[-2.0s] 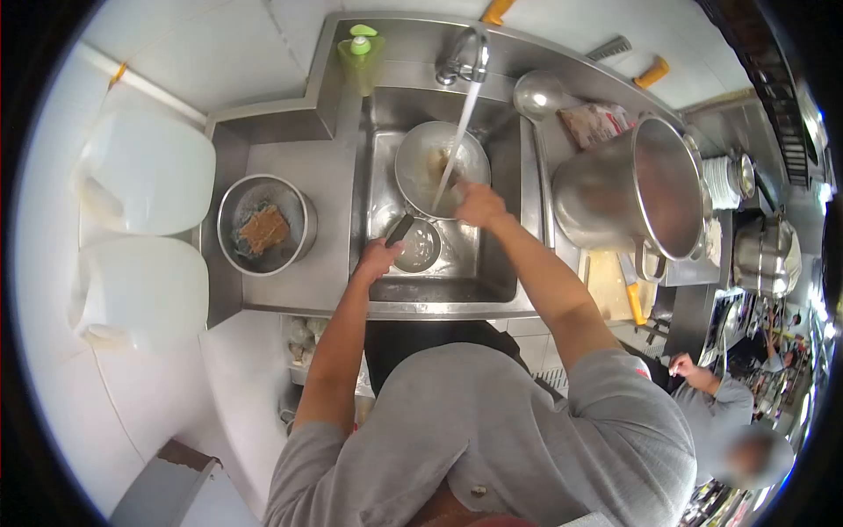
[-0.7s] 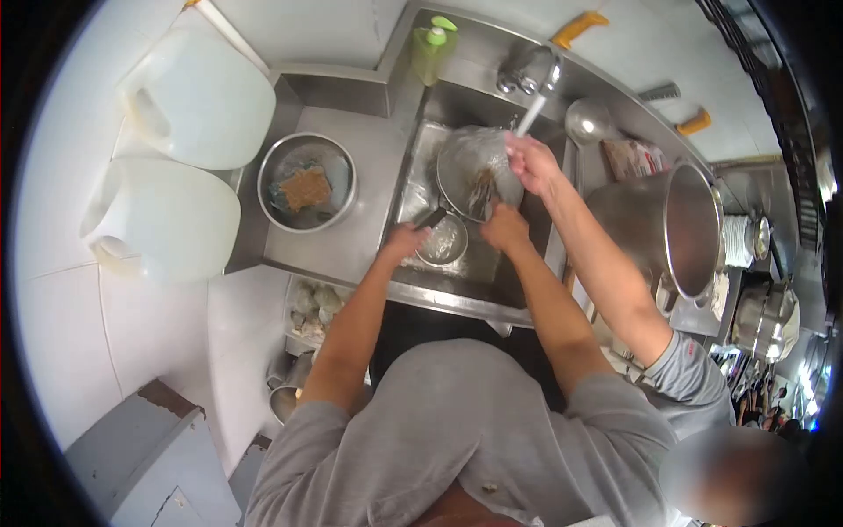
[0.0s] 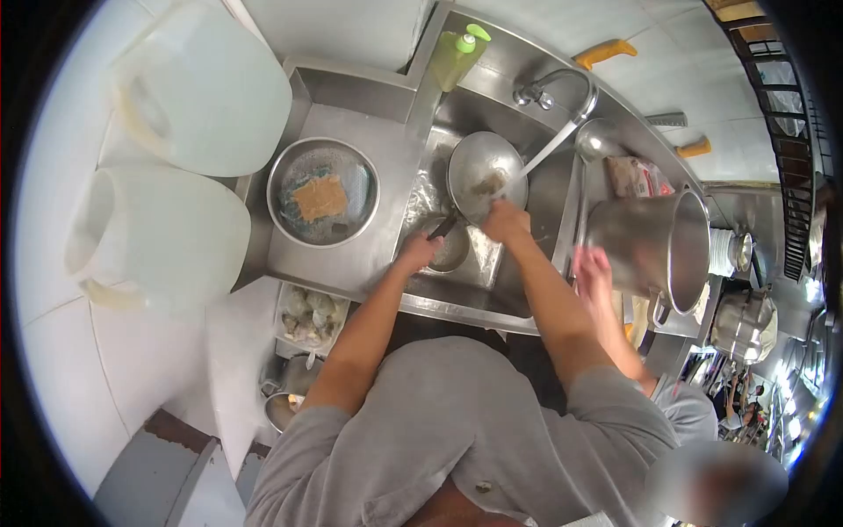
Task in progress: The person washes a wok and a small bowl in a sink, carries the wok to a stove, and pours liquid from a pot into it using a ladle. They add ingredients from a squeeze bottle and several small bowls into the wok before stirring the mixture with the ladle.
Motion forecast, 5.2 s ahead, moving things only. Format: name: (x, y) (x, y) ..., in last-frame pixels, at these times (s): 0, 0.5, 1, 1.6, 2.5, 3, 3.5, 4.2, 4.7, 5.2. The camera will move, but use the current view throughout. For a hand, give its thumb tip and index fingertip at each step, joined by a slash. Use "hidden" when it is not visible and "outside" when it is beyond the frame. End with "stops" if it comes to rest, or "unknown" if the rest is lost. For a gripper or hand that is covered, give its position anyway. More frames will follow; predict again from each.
steel wok with black handle: (487, 178) (488, 179) (490, 180) (491, 179) (493, 180) (490, 180) (486, 180) (486, 188) (511, 175) (497, 189)
bamboo wok brush: (493, 188) (512, 200) (522, 213) (508, 205) (481, 194) (501, 181) (508, 217) (357, 53) stops
left hand: (442, 238)/(433, 248) (443, 240)/(435, 247) (441, 238)/(433, 246) (444, 238)/(439, 249) (445, 240)/(439, 251) (446, 240)/(438, 248) (445, 240)/(438, 245) (434, 251)/(422, 252) (482, 224)/(476, 232) (459, 256)/(456, 264)
right hand: (486, 224)/(493, 213) (537, 225)/(538, 216) (549, 225)/(544, 217) (514, 243)/(514, 208) (500, 246)/(493, 212) (511, 231)/(509, 203) (551, 264)/(535, 215) (466, 127)/(481, 97) (550, 112)/(535, 103) (551, 92)/(537, 102)

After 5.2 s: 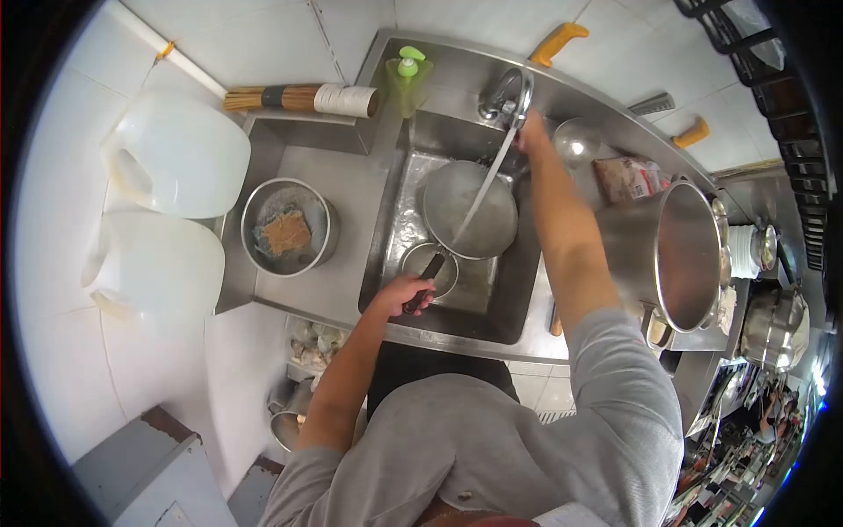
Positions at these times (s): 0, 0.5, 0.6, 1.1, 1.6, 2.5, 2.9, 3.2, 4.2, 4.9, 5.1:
steel wok with black handle: (470, 209) (476, 210) (484, 213) (489, 278) (616, 472) (655, 493) (662, 477) (668, 455) (680, 406) hidden hidden
long steel ladle with wooden grip: (576, 148) (566, 209) (562, 216) (546, 375) (573, 489) (594, 521) (615, 511) (621, 505) (637, 481) (680, 477) (687, 475)
left hand: (433, 281)/(433, 290) (435, 277)/(432, 278) (431, 275)/(424, 271) (341, 349)/(336, 338) (523, 518)/(526, 514) (653, 481)/(654, 478) (657, 472)/(659, 469) (661, 454)/(662, 451) (654, 434)/(653, 434) (740, 394)/(743, 387) (739, 392)/(743, 386)
right hand: (520, 100)/(508, 113) (550, 291)/(573, 277) (559, 290)/(571, 277) (543, 458)/(546, 453) outside/(546, 525) (588, 525)/(588, 525) (610, 518)/(610, 518) (616, 513)/(616, 513) (636, 492)/(636, 491) (681, 486)/(681, 485) (689, 483)/(688, 483)

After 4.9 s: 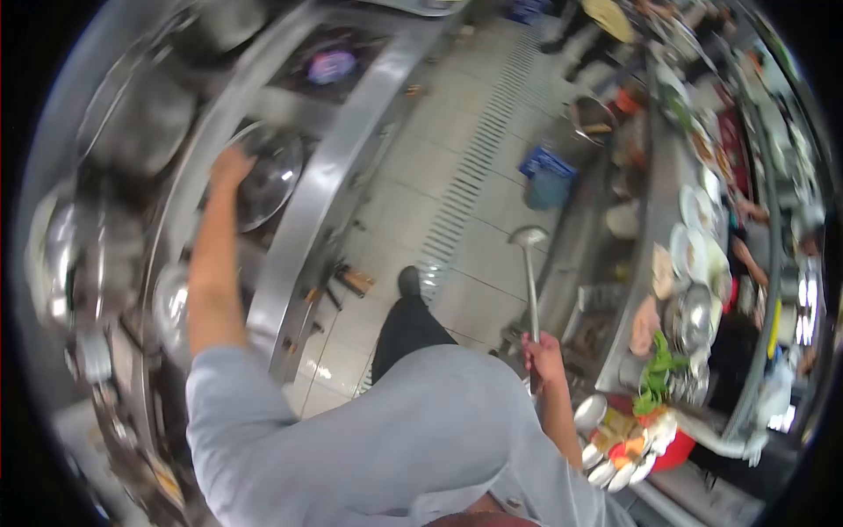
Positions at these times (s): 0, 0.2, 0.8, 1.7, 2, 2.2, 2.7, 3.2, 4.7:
long steel ladle with wooden grip: (532, 292) (549, 258) (611, 135) (591, 138) (591, 138) (591, 138) hidden hidden hidden
glass lid with steel rim: (261, 175) (256, 174) (278, 157) (472, 183) (435, 177) (415, 155) (382, 129) (376, 132) hidden
left hand: (253, 159)/(238, 154) (248, 167)/(236, 157) (259, 151)/(244, 149) (466, 174)/(464, 179) (425, 174)/(426, 177) (407, 152)/(408, 155) (373, 130)/(376, 135) (368, 139)/(370, 140) (403, 199)/(385, 200)
right hand: (527, 343)/(525, 340) (546, 304)/(544, 304) (611, 143)/(613, 147) (559, 192)/(556, 197) (519, 236)/(516, 239) (507, 237)/(504, 240) (501, 231)/(497, 230) (498, 227)/(493, 225) (534, 139)/(532, 144)

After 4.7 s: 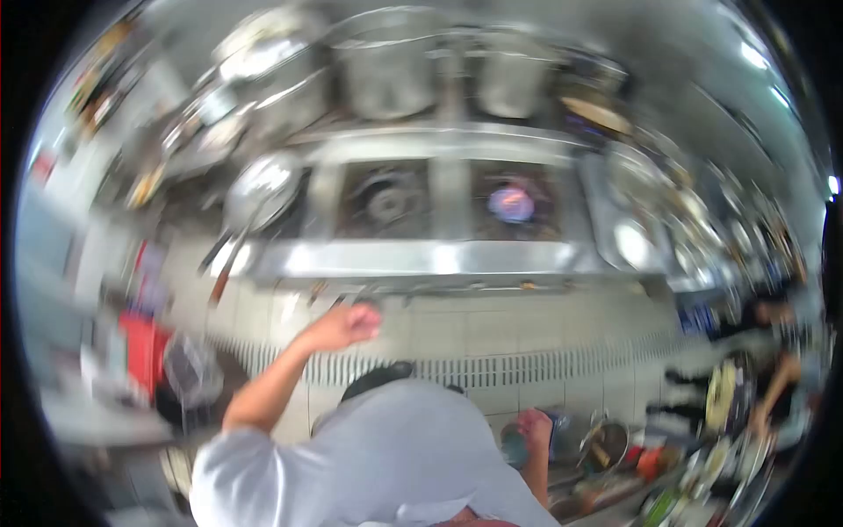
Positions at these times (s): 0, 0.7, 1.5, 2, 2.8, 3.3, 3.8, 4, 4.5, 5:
steel wok with black handle: (262, 192) (262, 194) (271, 208) (391, 246) (436, 265) (377, 151) (348, 111) (340, 108) (342, 105) (351, 99)
long steel ladle with wooden grip: (242, 237) (242, 237) (301, 292) (442, 443) (531, 438) (491, 90) (424, 20) (413, 25) (405, 30) (406, 22)
left hand: (376, 335)/(376, 322) (214, 261)/(207, 261) (238, 289)/(238, 292) (278, 327)/(275, 322) (328, 356)/(332, 349) (299, 251)/(300, 248) (307, 196)/(308, 198) (304, 187)/(305, 188) (299, 172)/(300, 175) (303, 155)/(308, 155)
right hand: (531, 411)/(526, 412) (278, 302)/(286, 307) (297, 353)/(306, 357) (412, 510)/(418, 507) (443, 491)/(451, 490) (478, 188)/(492, 143) (441, 34)/(432, 25) (427, 33)/(422, 31) (407, 20)/(410, 19) (410, 4)/(413, 6)

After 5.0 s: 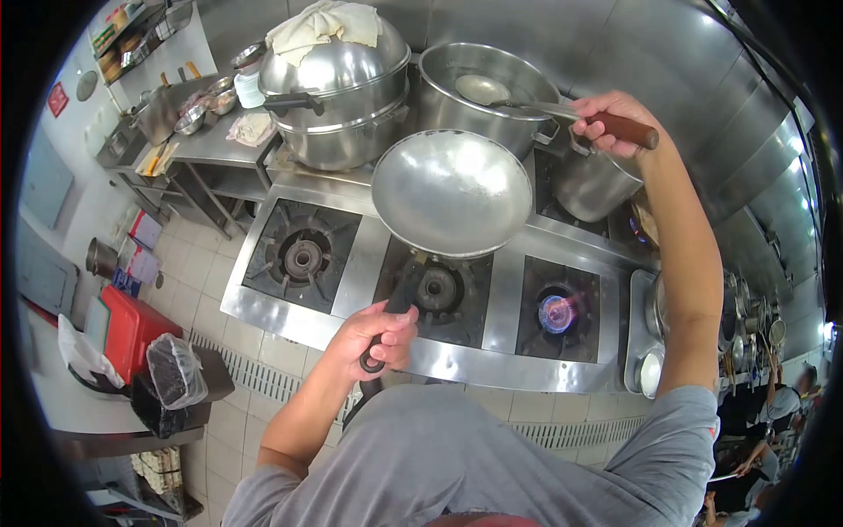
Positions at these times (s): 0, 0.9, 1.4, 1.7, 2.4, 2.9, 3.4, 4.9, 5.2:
steel wok with black handle: (452, 194) (447, 184) (434, 184) (430, 182) (428, 168) (431, 170) (433, 179) (424, 164) (423, 170)
long steel ladle with wooden grip: (547, 109) (584, 143) (543, 211) (557, 155) (526, 112) (545, 103) (568, 144) (529, 98) (546, 99)
left hand: (404, 315)/(410, 317) (399, 279)/(408, 285) (386, 280)/(365, 291) (381, 284)/(368, 290) (381, 286)/(377, 286) (383, 284)/(377, 284) (381, 284)/(376, 283) (377, 279)/(373, 276) (376, 275)/(374, 275)
right hand: (582, 108)/(579, 109) (669, 172)/(628, 151) (619, 291)/(595, 237) (633, 261)/(612, 190) (556, 120)/(553, 116) (587, 105)/(581, 104) (657, 181)/(621, 158) (560, 94)/(569, 97) (589, 96)/(585, 98)

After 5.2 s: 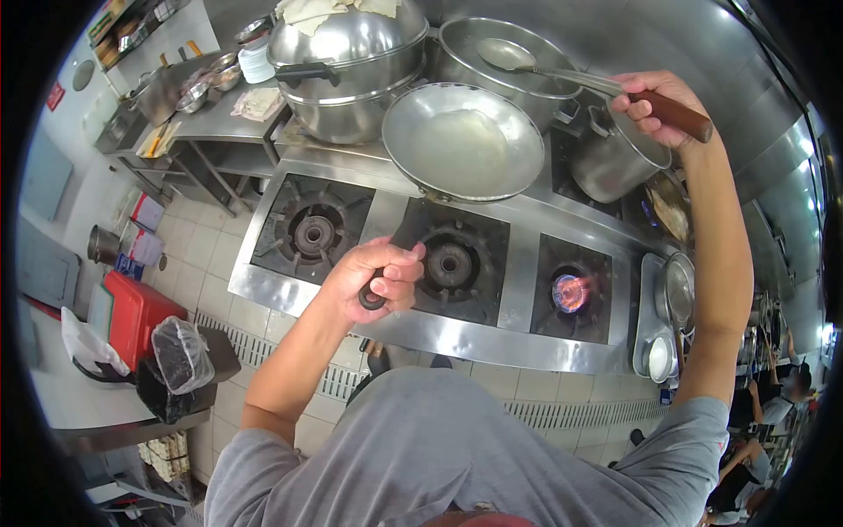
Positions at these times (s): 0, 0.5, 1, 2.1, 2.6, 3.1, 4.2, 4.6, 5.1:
steel wok with black handle: (462, 142) (466, 150) (457, 158) (452, 140) (456, 143) (456, 152) (451, 149) (447, 148) (475, 164)
long steel ladle with wooden grip: (582, 79) (601, 136) (585, 162) (554, 78) (589, 81) (594, 152) (546, 88) (555, 79) (605, 96)
left hand: (411, 253)/(407, 252) (407, 256)/(404, 254) (402, 267)/(395, 267) (397, 257)/(403, 257) (401, 252)/(399, 249) (398, 257)/(393, 258) (393, 273)/(393, 267) (386, 270)/(383, 264) (398, 271)/(397, 266)
right hand: (626, 81)/(620, 82) (686, 187)/(650, 153) (656, 270)/(640, 199) (581, 71)/(589, 78) (642, 84)/(621, 84) (684, 208)/(644, 173) (568, 97)/(566, 94) (585, 76)/(591, 83) (647, 100)/(653, 110)

